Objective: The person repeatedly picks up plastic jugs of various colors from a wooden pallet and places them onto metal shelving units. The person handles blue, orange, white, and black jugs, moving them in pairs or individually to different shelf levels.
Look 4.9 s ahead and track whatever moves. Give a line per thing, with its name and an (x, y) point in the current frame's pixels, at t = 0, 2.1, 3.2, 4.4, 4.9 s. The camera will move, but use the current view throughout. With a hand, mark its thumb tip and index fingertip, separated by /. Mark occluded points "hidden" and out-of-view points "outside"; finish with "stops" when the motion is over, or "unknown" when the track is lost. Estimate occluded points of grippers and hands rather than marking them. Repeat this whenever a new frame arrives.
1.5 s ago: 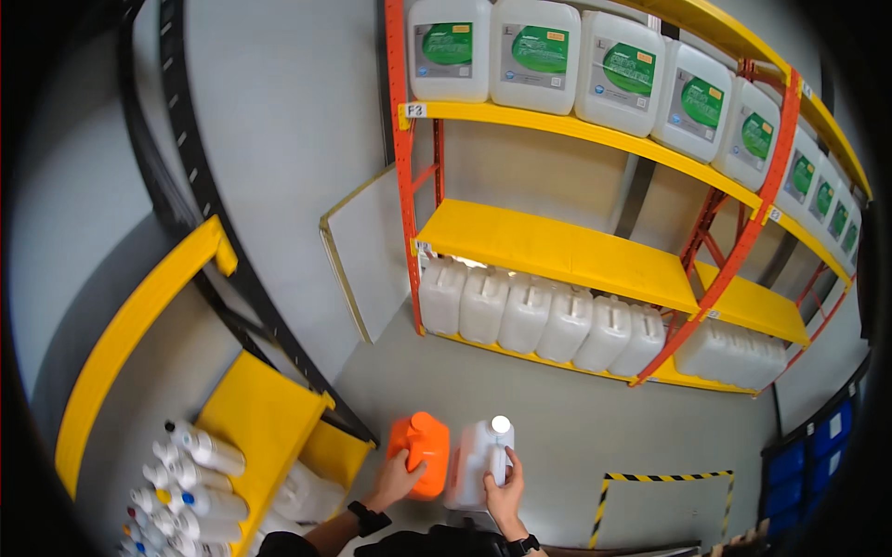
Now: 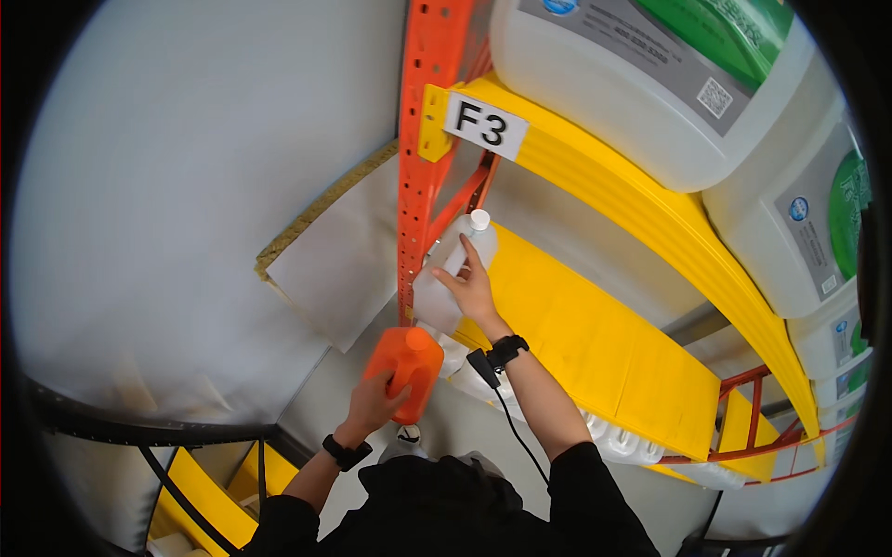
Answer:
orange jug: (404, 370) hidden hidden (499, 290) (499, 290)
left hand: (410, 388)/(396, 384) (537, 474)/(538, 467) outside unknown
right hand: (436, 276)/(462, 238) outside outside unknown

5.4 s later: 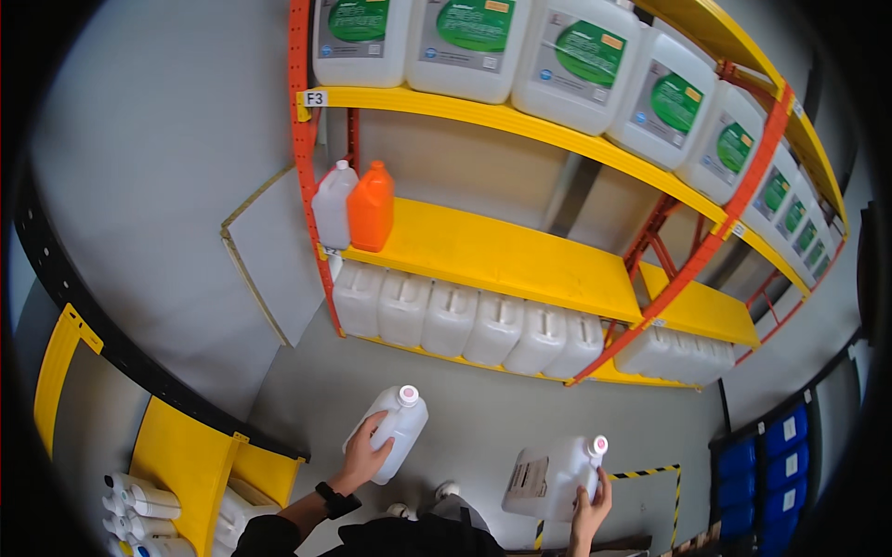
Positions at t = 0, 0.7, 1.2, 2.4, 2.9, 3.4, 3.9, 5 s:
white jug with pink-marked cap: (390, 434) (423, 246) (408, 214) stops
labeled white jug with pink-marked cap: (555, 478) (525, 347) (509, 268) (438, 221) stops
left hand: (393, 441)/(385, 414) (416, 234)/(411, 214) (408, 200)/(404, 186) (458, 325)/(457, 327) (468, 381)/(459, 377) (521, 412)/(516, 409) (605, 435)/(601, 433) (757, 530)/(760, 538)
right hand: (581, 491)/(595, 474) (536, 352)/(543, 329) (518, 266)/(528, 247) (485, 450)/(490, 456) (343, 514)/(345, 519) (431, 551)/(427, 548) outside (719, 552)/(713, 550)

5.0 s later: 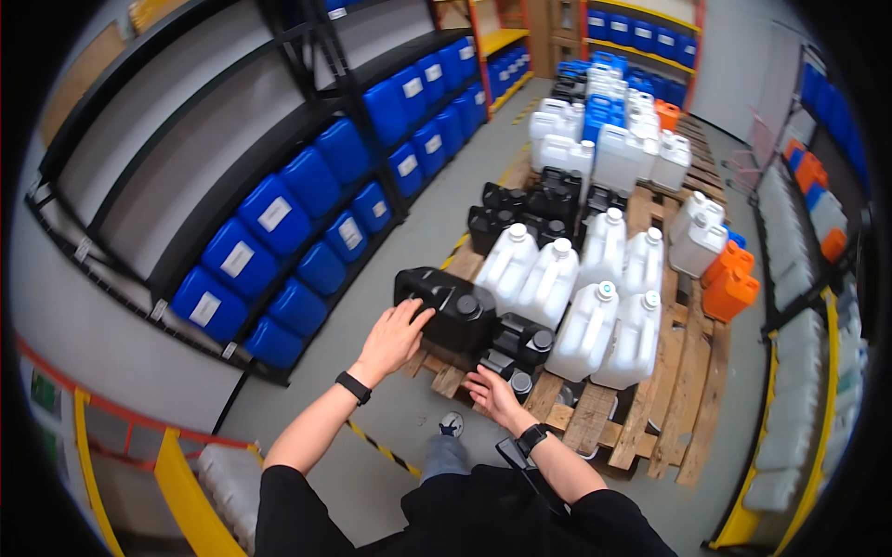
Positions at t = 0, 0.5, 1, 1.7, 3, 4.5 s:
large black jug: (446, 309) (448, 327) (454, 397) outside hidden hidden
small black jug: (505, 375) (520, 388) (529, 494) outside hidden hidden
left hand: (418, 338)/(429, 313) (427, 320)/(437, 301) (439, 404)/(445, 385) outside unknown
right hand: (481, 367)/(474, 369) (519, 381)/(509, 391) (520, 510)/(521, 517) outside unknown

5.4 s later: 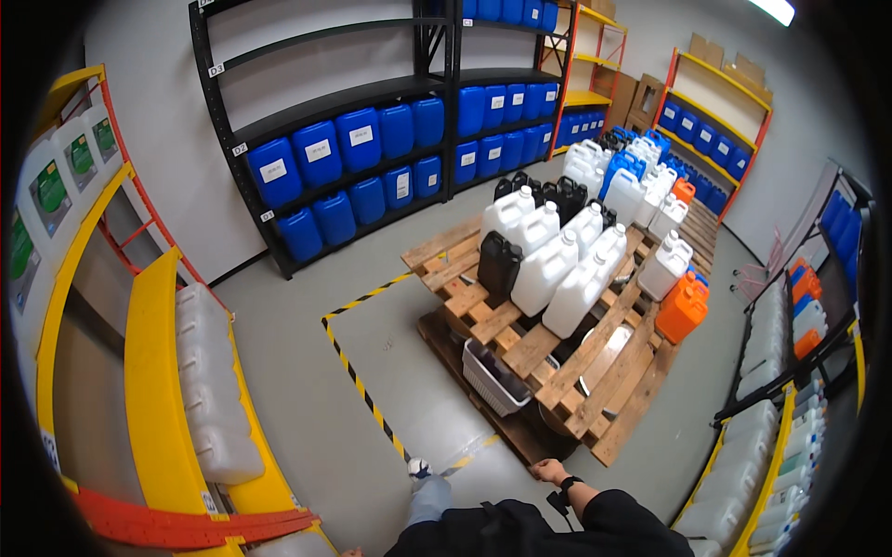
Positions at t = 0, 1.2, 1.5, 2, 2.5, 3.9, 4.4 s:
white jug with yellow-marked cap: (506, 214) (506, 214) (510, 228) (507, 222) (508, 218) (302, 267) (287, 328)
small black jug: hidden (509, 203) (509, 203) (509, 203) (511, 201) (377, 265) (382, 319)
left hand: (357, 546)/(354, 548) (277, 343)/(280, 347) (285, 301)/(287, 305) (366, 202)/(364, 204) (489, 186)/(498, 183) (378, 243)/(382, 251) (379, 300)/(386, 310)
right hand: (530, 469)/(531, 472) (487, 217)/(500, 210) (518, 222)/(531, 213) (509, 219)/(520, 210) (506, 215)/(517, 207) (297, 251)/(286, 261) (273, 316)/(265, 327)

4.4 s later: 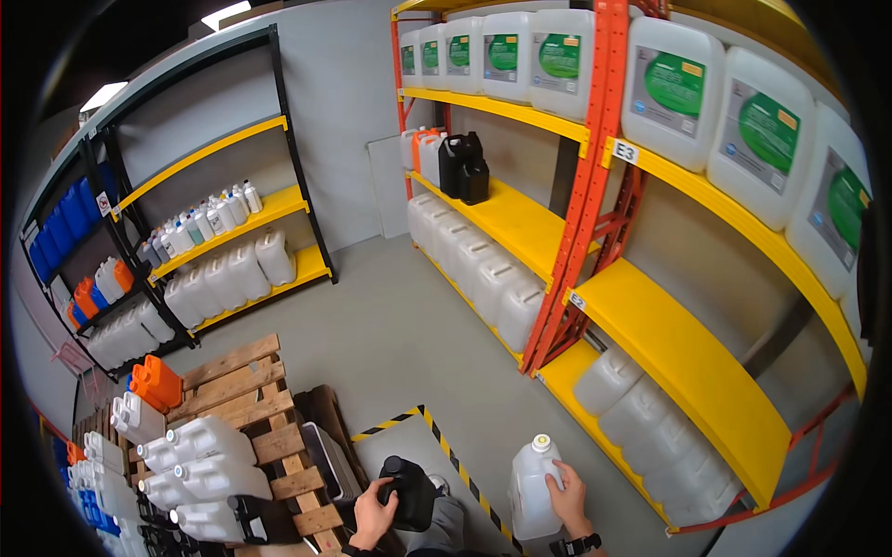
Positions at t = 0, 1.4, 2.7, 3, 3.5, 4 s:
white jug with yellow-marked cap: (537, 487) (476, 192) (486, 184) stops
small black jug: (406, 493) (361, 262) (506, 197) (505, 201) hidden hidden
left hand: (396, 493)/(389, 481) (355, 254)/(352, 249) (502, 193)/(504, 188) (496, 203)/(498, 193) (377, 343)/(378, 351) (457, 449)/(462, 455)
right hand: (547, 479)/(555, 464) (471, 185)/(479, 177) (490, 211)/(518, 194) (496, 219)/(517, 208) (462, 297)/(463, 297) (415, 323)/(418, 324)

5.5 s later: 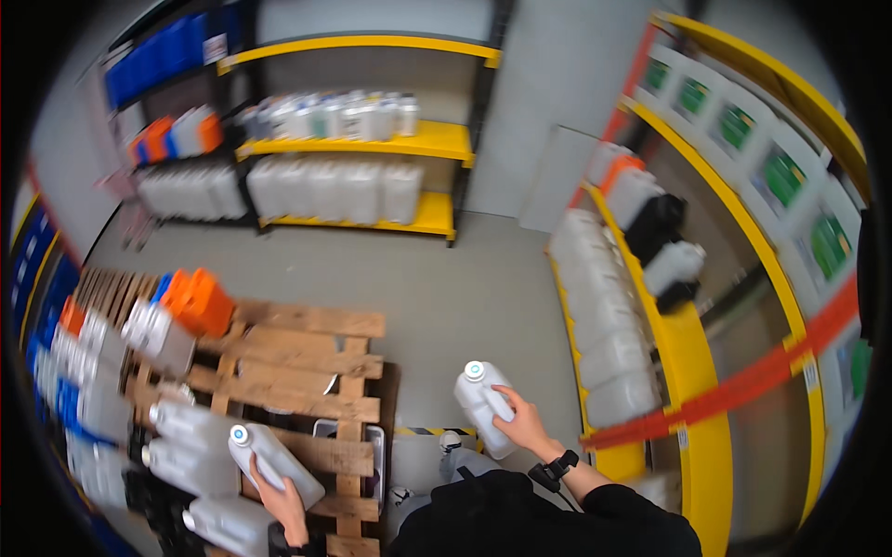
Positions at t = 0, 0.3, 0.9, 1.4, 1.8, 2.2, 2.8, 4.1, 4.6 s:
white jug with blue-marked cap: (488, 408) (563, 438) (634, 428) (687, 376) (698, 350) (695, 356) hidden hidden hidden
white jug with blue-marked cap: (275, 466) (373, 407) (612, 358) (681, 323) (687, 324) (692, 320) hidden hidden hidden
left hand: (282, 481)/(252, 456) (397, 439)/(392, 398) (639, 351)/(644, 328) (699, 313)/(701, 299) (705, 311)/(708, 301) (704, 314)/(710, 300) (594, 396)/(591, 390) outside outside
right hand: (495, 420)/(494, 388) (577, 437)/(592, 415) (654, 426)/(675, 415) (702, 359)/(721, 358) (708, 333)/(726, 338) (698, 349)/(716, 355) (450, 474)/(442, 469) (444, 550)/(443, 545) outside

